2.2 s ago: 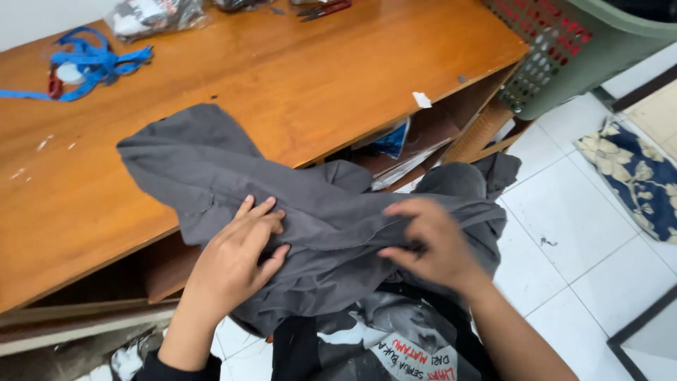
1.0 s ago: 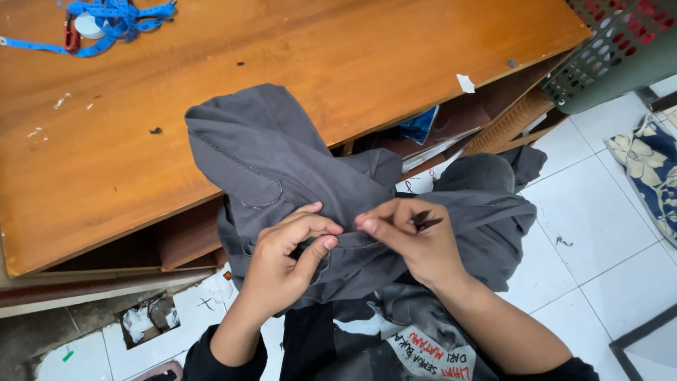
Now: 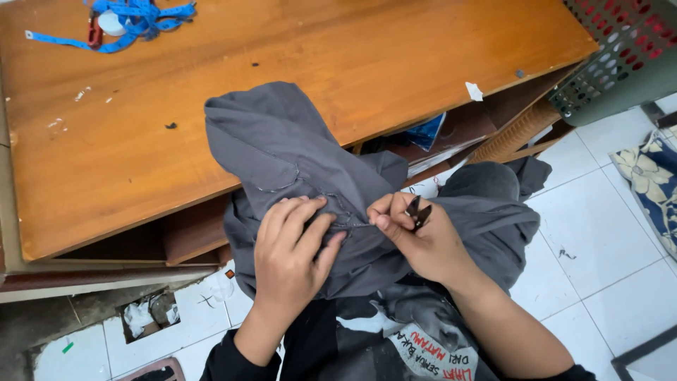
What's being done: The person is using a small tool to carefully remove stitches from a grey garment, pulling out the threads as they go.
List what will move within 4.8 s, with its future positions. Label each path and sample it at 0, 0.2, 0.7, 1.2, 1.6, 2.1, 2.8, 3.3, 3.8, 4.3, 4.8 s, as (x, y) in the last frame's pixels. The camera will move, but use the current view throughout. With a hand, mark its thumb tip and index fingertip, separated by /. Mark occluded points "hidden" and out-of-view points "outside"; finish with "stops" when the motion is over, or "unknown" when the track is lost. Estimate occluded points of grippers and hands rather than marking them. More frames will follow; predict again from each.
grey garment: (349, 206) (351, 204) (342, 210) (340, 213) (342, 216) (352, 209) (365, 224) (346, 212) (350, 203) stops
black thread snips: (417, 215) (424, 210) (427, 236) (419, 288) (444, 269) (432, 295) (493, 207) (466, 193) (447, 183) (433, 176) (423, 185)
left hand: (343, 230)/(331, 218) (332, 222)/(332, 219) (339, 252)/(337, 252) (272, 182)/(278, 184) (262, 172)/(267, 143) (293, 159)/(309, 134) (348, 184)/(370, 181) (269, 132)/(347, 122) (289, 89)/(325, 115) (335, 159)/(318, 129) (359, 170)/(332, 133)
right hand: (378, 216)/(411, 228) (383, 216)/(416, 227) (399, 224)/(423, 244) (389, 258)/(412, 284) (396, 268)/(438, 265) (388, 295)/(416, 300) (472, 197)/(406, 198) (393, 287)/(405, 267) (355, 234)/(412, 236) (388, 184)/(422, 199) (376, 168)/(418, 203)

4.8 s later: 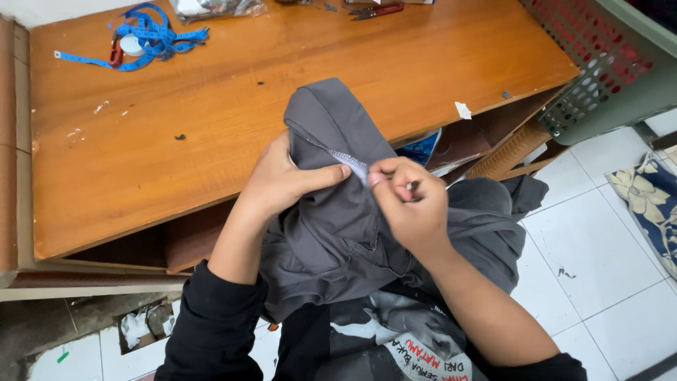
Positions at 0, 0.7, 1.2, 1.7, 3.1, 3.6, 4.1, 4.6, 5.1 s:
black thread snips: (411, 190) (428, 209) (418, 192) (440, 184) (427, 219) (426, 223) (426, 225) (421, 231) (393, 260)
left hand: (353, 175)/(330, 143) (352, 160)/(319, 132) (352, 160)/(320, 136) (352, 159)/(320, 137) (365, 232)/(369, 231) (373, 231)/(365, 221) (359, 232)/(361, 229) (361, 233)/(366, 233) (365, 236)/(370, 236)
right hand: (369, 175)/(407, 207) (378, 207)/(419, 229) (369, 184)/(410, 211) (392, 172)/(424, 203) (376, 221)/(419, 236) (376, 222)/(416, 240) (378, 222)/(418, 242) (380, 227)/(416, 248) (393, 246)/(380, 275)

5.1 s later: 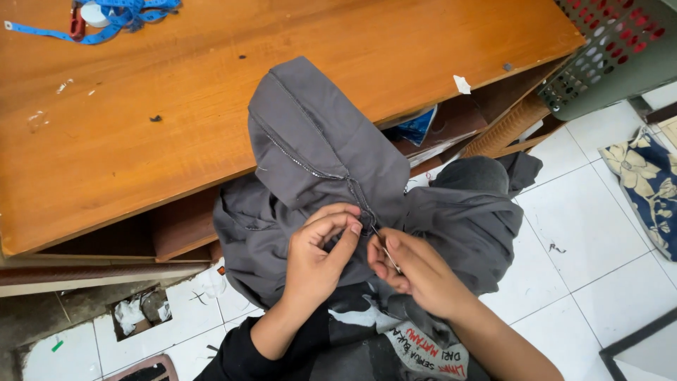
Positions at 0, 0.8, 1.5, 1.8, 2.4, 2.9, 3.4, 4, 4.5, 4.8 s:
black thread snips: (386, 251) (382, 244) (408, 217) (423, 197) (424, 204) (426, 206) (423, 205) (422, 215) (420, 206) (422, 204)
left hand: (356, 226)/(361, 226) (358, 228)/(361, 226) (366, 237)/(366, 234) (364, 239)/(366, 241) (377, 229)/(356, 209) (354, 222)/(356, 215) (346, 222)/(348, 238) (356, 223)/(357, 216) (315, 227)/(315, 256) (363, 236)/(352, 245)
right hand: (386, 237)/(373, 266) (377, 223)/(371, 255) (371, 203)/(402, 222) (377, 207)/(419, 215) (376, 209)/(420, 221) (378, 211)/(421, 223) (376, 210)/(418, 222) (373, 215)/(417, 230) (377, 213)/(415, 223) (378, 211)/(417, 221)

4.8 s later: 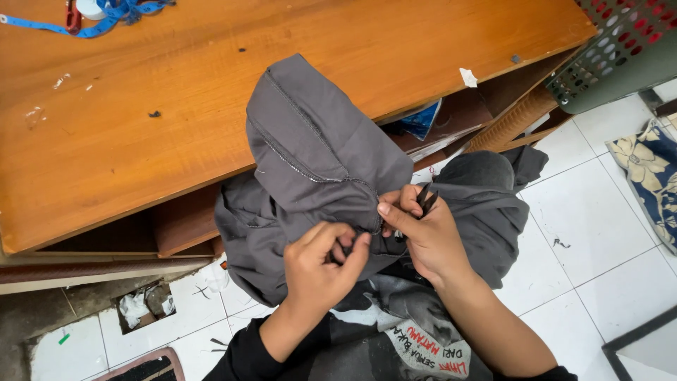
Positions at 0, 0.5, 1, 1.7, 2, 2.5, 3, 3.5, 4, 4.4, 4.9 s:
grey garment: (345, 198) (346, 197) (342, 196) (339, 199) (340, 198) (341, 198) (350, 186) (353, 188) (353, 188) (363, 188) (364, 197)
black thread snips: (425, 201) (427, 198) (424, 230) (370, 240) (370, 239) (370, 232) (415, 218) (439, 198) stops
left hand: (364, 234)/(353, 243) (361, 236)/(367, 238) (358, 238)/(363, 235) (355, 241)/(359, 242) (356, 241)/(358, 244) (353, 242)/(356, 248) (332, 210)/(349, 206) (372, 219)/(365, 204) (358, 210)/(359, 211) (359, 186)/(362, 186) (354, 219)/(361, 195)
right hand: (381, 208)/(420, 219) (384, 204)/(421, 217) (459, 213)/(417, 242) (374, 234)/(368, 260) (373, 234)/(367, 259) (372, 229)/(377, 255) (379, 208)/(409, 222) (399, 191)/(431, 207) stops

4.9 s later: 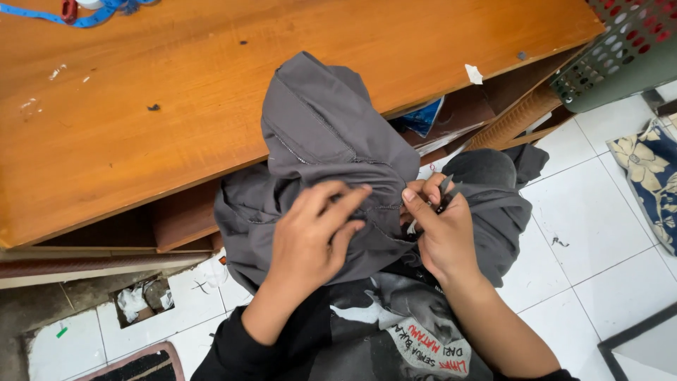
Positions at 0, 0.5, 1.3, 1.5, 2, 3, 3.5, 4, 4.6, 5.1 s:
grey garment: (368, 196) (365, 195) (357, 197) (357, 197) (359, 194) (363, 193) (352, 197) (352, 196) (353, 197) (362, 199)
black thread snips: (444, 195) (436, 242) (439, 237) (440, 236) (442, 233) (425, 239) (489, 248) (386, 265) (438, 245) (442, 273)
left hand: (359, 218)/(366, 194) (350, 204)/(353, 219) (346, 214)/(345, 229) (344, 214)/(343, 229) (361, 216)/(365, 212) (366, 212)/(365, 220) (319, 216)/(325, 217) (322, 206)/(324, 211) (313, 227)/(319, 217) (263, 183)/(265, 186)
right hand: (406, 191)/(437, 204) (395, 229)/(429, 248) (381, 259)/(411, 287) (380, 260)/(412, 287) (411, 215)/(434, 243) (370, 248)/(398, 272) (462, 215)/(472, 250) (355, 223)/(375, 253) (399, 228)/(431, 249) (428, 255)/(439, 264)

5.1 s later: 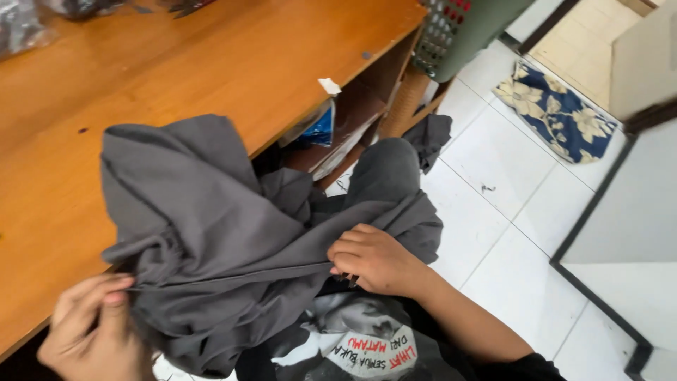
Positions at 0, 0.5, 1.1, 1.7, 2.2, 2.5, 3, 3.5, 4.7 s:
grey garment: (241, 243) (249, 215) (228, 217) (243, 232) (244, 235) (248, 236) (235, 245) (227, 252) (225, 257)
black thread snips: (350, 278) (447, 226) (389, 218) (376, 224) (357, 243) (361, 234) (409, 181) (381, 206) (382, 320)
left hand: (116, 278)/(125, 277) (237, 236)/(230, 232) (319, 229)/(323, 227) (229, 281)/(230, 281) (217, 312)/(224, 316) (188, 310)/(191, 307) (63, 297)/(56, 299) (189, 289)/(175, 249) (209, 370)/(185, 355)
right hand: (331, 266)/(345, 270) (415, 219)/(439, 231) (351, 217)/(388, 224) (341, 233)/(380, 228) (336, 255)/(363, 243) (327, 247)/(368, 238) (363, 203)/(413, 197) (328, 230)/(383, 223) (337, 330)/(381, 305)

